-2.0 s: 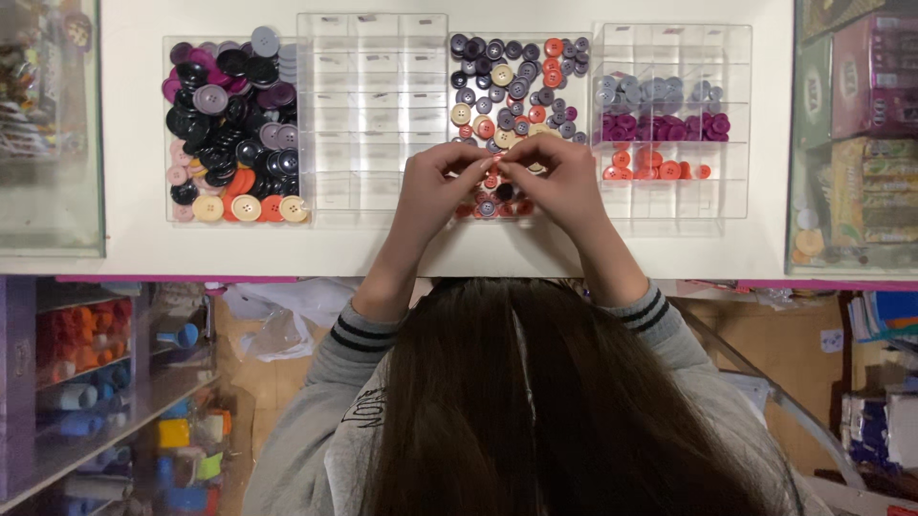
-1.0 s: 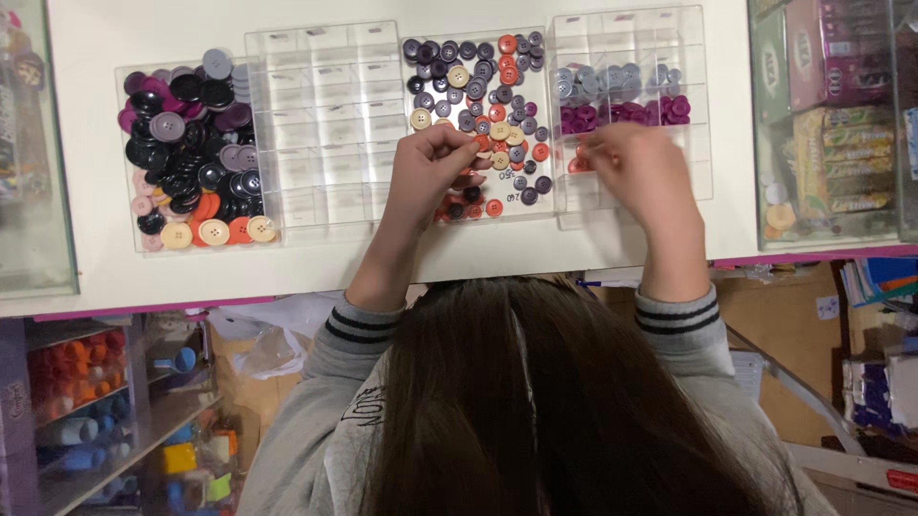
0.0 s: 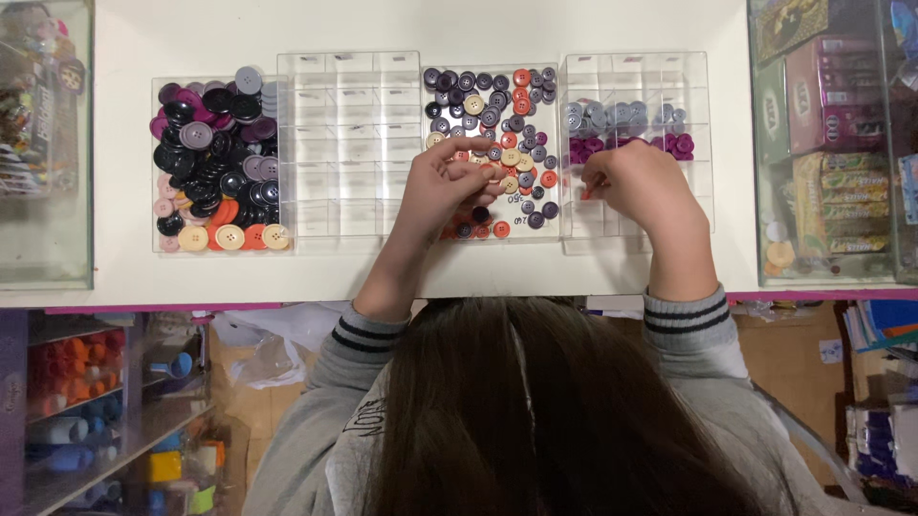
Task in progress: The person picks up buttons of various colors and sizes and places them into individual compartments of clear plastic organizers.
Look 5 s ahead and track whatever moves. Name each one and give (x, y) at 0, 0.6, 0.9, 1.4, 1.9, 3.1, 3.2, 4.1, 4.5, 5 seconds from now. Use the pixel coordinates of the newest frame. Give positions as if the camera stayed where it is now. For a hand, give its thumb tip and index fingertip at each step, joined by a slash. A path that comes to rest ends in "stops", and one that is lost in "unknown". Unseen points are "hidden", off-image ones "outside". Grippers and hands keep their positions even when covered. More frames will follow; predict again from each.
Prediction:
small orange button: (484, 170) (488, 164) (499, 171) (487, 179) (484, 189) (507, 191) (505, 186) (486, 184) (468, 189) (516, 194)
medium orange button: hidden hidden (549, 181) (498, 176) (500, 184) (640, 188) (639, 188) hidden hidden hidden
large orange button: hidden hidden hidden hidden hidden hidden hidden (505, 176) (493, 178) (546, 183)
left hand: (492, 171)/(489, 146) (478, 160)/(492, 150) (484, 166)/(505, 153) (464, 170)/(493, 162) (460, 180)/(491, 171) (502, 185)/(517, 176) (495, 177)/(516, 173) (467, 177)/(492, 166) (462, 175)/(487, 167) (521, 193)/(535, 177)
right hand: (598, 193)/(592, 190) (601, 184)/(587, 164) (525, 182)/(525, 182) (517, 179)/(511, 196) (507, 176)/(513, 167) (641, 185)/(652, 171) (642, 189)/(652, 176) (505, 171)/(528, 165) (516, 150)/(522, 156) (535, 189)/(547, 172)

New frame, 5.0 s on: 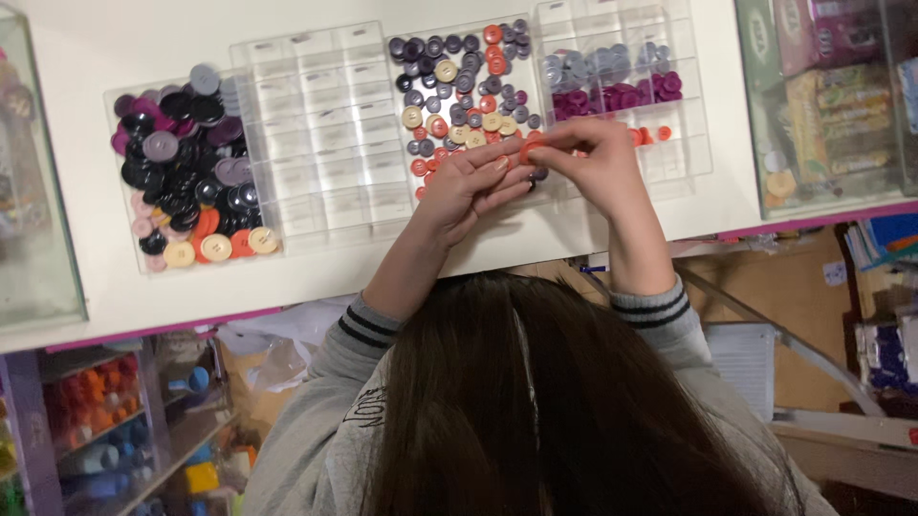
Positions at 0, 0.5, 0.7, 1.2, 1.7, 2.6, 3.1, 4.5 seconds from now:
small orange button: (502, 165) (555, 171) (578, 174) (678, 122) (670, 119) stops
left hand: (507, 163)/(520, 144) (569, 179)/(564, 179) (578, 181)/(577, 180) (488, 136)/(503, 134) (408, 141)/(419, 136) (451, 176)/(451, 154) (451, 172)/(447, 148) (439, 167)/(448, 151)
right hand: (521, 156)/(531, 137) (574, 168)/(569, 162) (589, 177)/(589, 163) (686, 119)/(687, 112) (472, 192)/(469, 179) (484, 168)/(484, 159) (472, 197)/(476, 183) (534, 132)/(550, 108)

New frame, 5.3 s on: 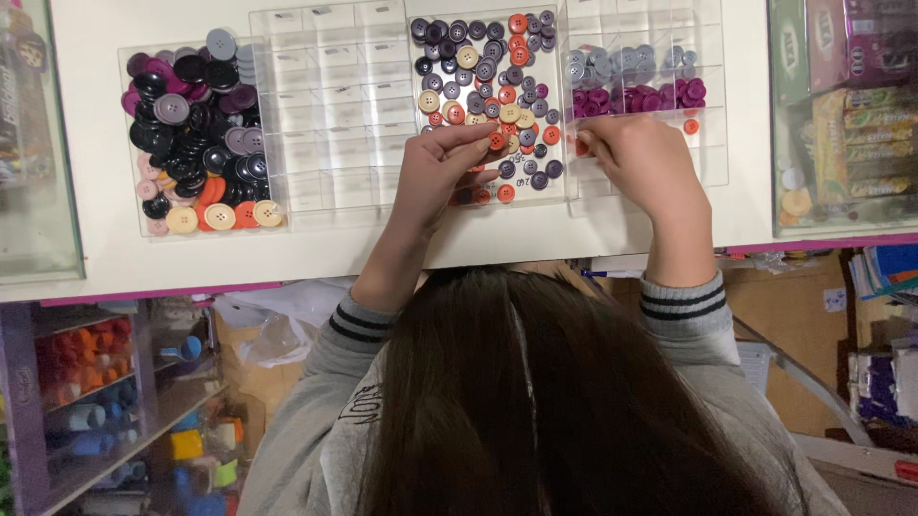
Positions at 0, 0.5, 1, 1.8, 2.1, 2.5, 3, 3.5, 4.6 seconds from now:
small orange button: (498, 140) (531, 150) (512, 132) (497, 119) (488, 119) (496, 119) (544, 137) (697, 123) (686, 143)
large orange button: hidden hidden hidden (534, 110) (506, 110) (582, 97) (611, 115) (636, 131) (636, 131)
left hand: (489, 142)/(492, 125) (526, 151)/(526, 136) (514, 135)/(513, 120) (492, 112)/(496, 104) (481, 114)/(485, 104) (488, 112)/(492, 104) (546, 131)/(543, 119) (549, 138)/(548, 130) (463, 143)/(460, 137)
right hand: (590, 140)/(584, 138) (545, 154)/(549, 139) (649, 136)/(649, 123) (537, 93)/(547, 92) (511, 99)/(523, 87) (588, 88)/(596, 76) (602, 127)/(606, 109) (710, 116)/(711, 111) (479, 174)/(480, 159)

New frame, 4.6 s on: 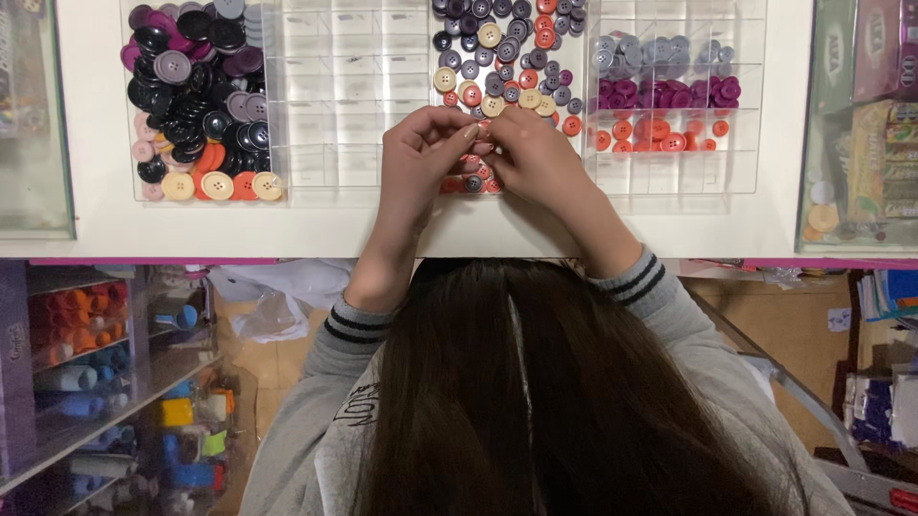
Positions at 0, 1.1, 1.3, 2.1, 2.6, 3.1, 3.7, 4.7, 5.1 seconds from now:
small orange button: (482, 130) (589, 144) (591, 128) (630, 127) (656, 123) (700, 126) (722, 144) stops
left hand: (476, 128)/(474, 122) (601, 154)/(611, 134) (608, 137)/(617, 119) (654, 131)/(667, 117) (679, 128)/(696, 103) (720, 127)/(736, 110) (683, 105)/(691, 82) (440, 152)/(447, 142) (449, 143)/(456, 132)
right hand: (490, 163)/(493, 147) (665, 157)/(674, 163) (756, 158)/(758, 163) (790, 171)/(794, 176) (780, 166)/(788, 167) (774, 163)/(781, 165) (788, 160)/(791, 162) (477, 181)/(467, 153) (492, 171)/(490, 152)

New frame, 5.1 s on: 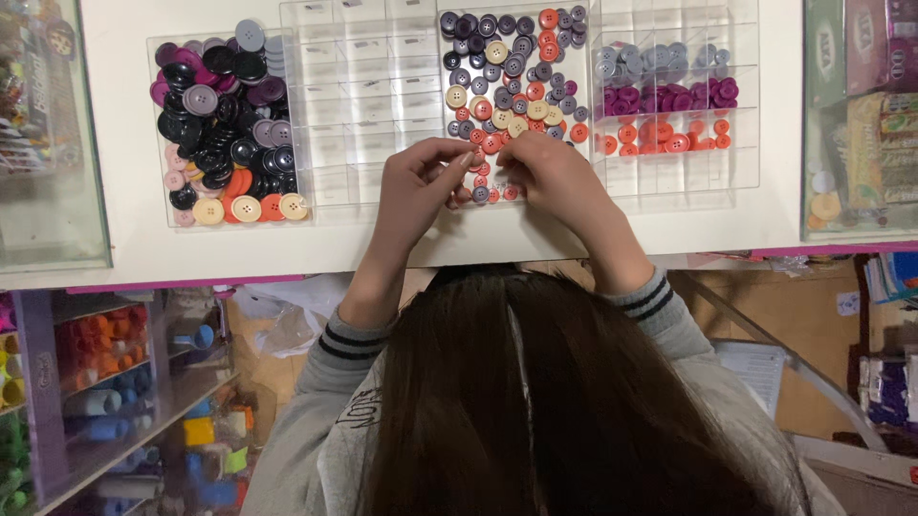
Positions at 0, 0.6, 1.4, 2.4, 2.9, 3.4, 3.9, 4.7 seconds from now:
small orange button: (476, 158) (502, 188) (582, 140) (620, 128) (694, 113) (742, 122) hidden hidden
left hand: (469, 159)/(474, 148) (500, 196)/(504, 173) (574, 143)/(577, 145) (618, 123)/(611, 131) (694, 115)/(687, 121) (738, 117)/(733, 126) (619, 57)/(623, 83) (464, 123)/(475, 126)
right hand: (506, 181)/(504, 163) (524, 199)/(525, 186) (668, 123)/(676, 117) (749, 138)/(752, 139) (783, 130)/(788, 130) (791, 127)/(799, 125) (729, 117)/(737, 114) (491, 164)/(487, 151)

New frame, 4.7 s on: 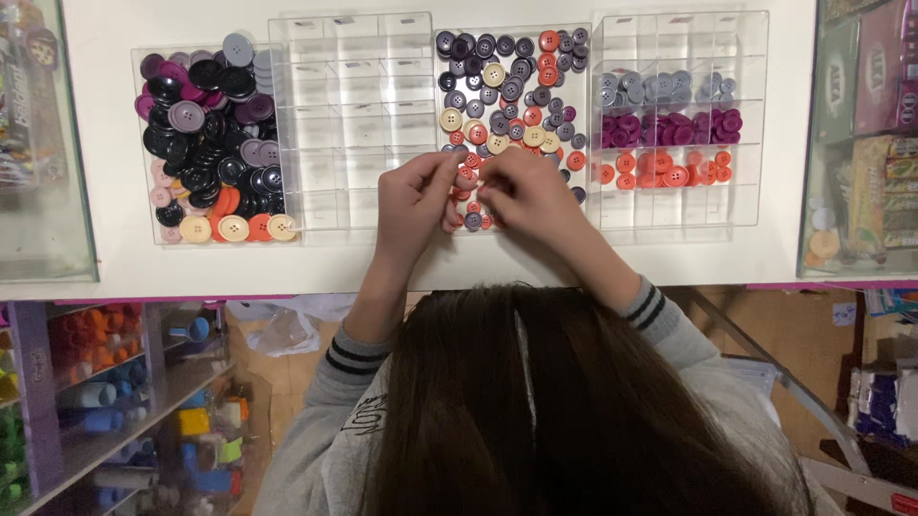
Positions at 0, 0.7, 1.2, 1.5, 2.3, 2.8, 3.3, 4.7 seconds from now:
small orange button: (472, 173) (614, 158) (632, 155) (665, 153) (741, 147) hidden hidden hidden
left hand: (454, 158)/(466, 160) (603, 155)/(603, 153) (630, 147)/(625, 158) (660, 155)/(660, 156) (739, 146)/(731, 153) (701, 125)/(698, 133) (451, 148)/(462, 147) (558, 168)/(562, 176)
right hand: (483, 193)/(479, 182) (671, 155)/(675, 142) (804, 180)/(809, 176) (797, 178)/(814, 168) (790, 178)/(803, 169) (776, 172)/(784, 167) (519, 205)/(521, 191) (654, 155)/(636, 168)

